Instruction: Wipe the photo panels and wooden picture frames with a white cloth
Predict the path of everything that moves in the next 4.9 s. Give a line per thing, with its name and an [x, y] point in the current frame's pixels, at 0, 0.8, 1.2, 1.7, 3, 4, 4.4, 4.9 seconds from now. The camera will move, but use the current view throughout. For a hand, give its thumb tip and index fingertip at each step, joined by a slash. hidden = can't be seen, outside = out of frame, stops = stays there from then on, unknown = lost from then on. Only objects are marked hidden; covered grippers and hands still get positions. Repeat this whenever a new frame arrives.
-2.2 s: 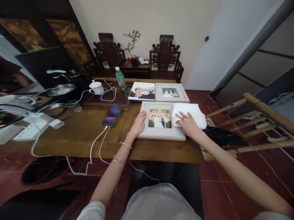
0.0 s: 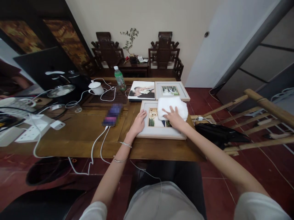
folded white cloth: [172, 109] [172, 103] [172, 119] [163, 116] [169, 127] [168, 128] [190, 122] [184, 108]
right hand: [172, 118]/[163, 117] [170, 112]/[161, 108] [172, 129]/[161, 127] [162, 126]/[151, 122] [158, 136]/[155, 135] [167, 141]/[156, 140] [191, 134]/[180, 134] [181, 117]/[174, 116]

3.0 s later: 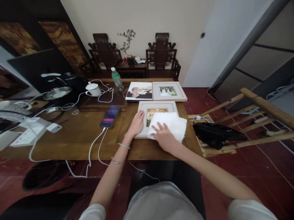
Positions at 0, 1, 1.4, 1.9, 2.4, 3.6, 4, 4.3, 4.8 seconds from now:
folded white cloth: [167, 127] [166, 128] [187, 122] [182, 108] [184, 115] [182, 104] [186, 125] [174, 109] [175, 118]
right hand: [156, 136]/[153, 136] [165, 141]/[154, 140] [189, 134]/[178, 133] [179, 117]/[171, 116] [182, 124]/[173, 122] [179, 111]/[173, 112] [183, 136]/[173, 136] [173, 117]/[164, 114] [170, 127]/[166, 126]

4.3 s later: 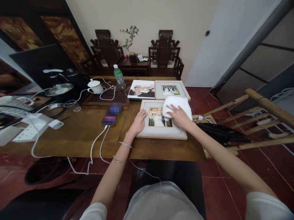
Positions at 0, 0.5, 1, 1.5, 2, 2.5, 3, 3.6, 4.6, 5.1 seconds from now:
folded white cloth: [177, 108] [178, 118] [174, 111] [172, 118] [169, 111] [170, 116] [159, 117] [157, 113] [159, 126] [182, 126]
left hand: [143, 119]/[149, 113] [143, 119]/[149, 112] [144, 118]/[148, 112] [144, 118]/[149, 112] [144, 118]/[149, 112] [145, 118]/[148, 112] [145, 114]/[146, 108] [145, 114]/[146, 106] [146, 116]/[148, 112] [148, 118]/[148, 112]
right hand: [176, 116]/[166, 113] [173, 127]/[168, 125] [171, 119]/[162, 115] [174, 126]/[161, 125] [170, 120]/[157, 116] [169, 126]/[157, 124] [155, 127]/[147, 125] [147, 120]/[144, 119] [154, 136]/[147, 136] [178, 137]/[169, 137]

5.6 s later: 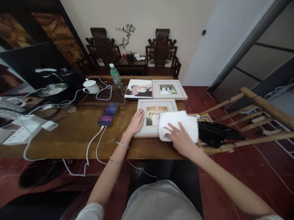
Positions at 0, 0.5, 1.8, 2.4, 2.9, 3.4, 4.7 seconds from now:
folded white cloth: [178, 126] [184, 109] [188, 121] [174, 95] [176, 122] [171, 111] [170, 101]
right hand: [174, 138]/[165, 137] [180, 116]/[173, 116] [182, 131]/[176, 132] [173, 106]/[166, 103] [173, 131]/[166, 130] [171, 120]/[161, 117] [165, 110]/[159, 105]

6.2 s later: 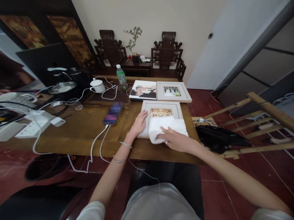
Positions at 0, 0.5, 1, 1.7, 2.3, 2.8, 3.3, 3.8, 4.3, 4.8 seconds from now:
folded white cloth: [168, 130] [166, 106] [166, 123] [159, 106] [172, 127] [161, 128] [185, 129] [179, 129] [190, 115] [189, 119]
left hand: [144, 119]/[150, 113] [144, 119]/[150, 114] [144, 119]/[149, 114] [147, 115]/[147, 108] [146, 118]/[151, 113] stops
right hand: [168, 140]/[156, 139] [169, 115]/[157, 113] [170, 133]/[155, 132] [155, 115]/[148, 114] [174, 138]/[161, 139] [157, 138]/[149, 138] [182, 139]/[171, 141] [178, 140]/[167, 142] [190, 124]/[180, 125] [191, 130]/[179, 127]

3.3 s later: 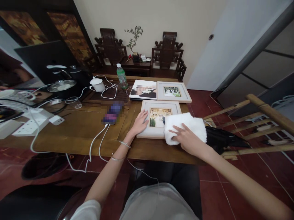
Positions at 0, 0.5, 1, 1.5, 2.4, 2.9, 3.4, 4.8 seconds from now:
folded white cloth: [185, 129] [179, 129] [190, 115] [189, 119] [162, 97] [178, 101] [192, 127] [174, 130]
right hand: [181, 139]/[171, 141] [178, 140]/[167, 142] [190, 124]/[180, 125] [191, 130]/[179, 127] [158, 107]/[153, 106] [174, 106]/[169, 106] [192, 139]/[179, 135] [176, 139]/[161, 137]

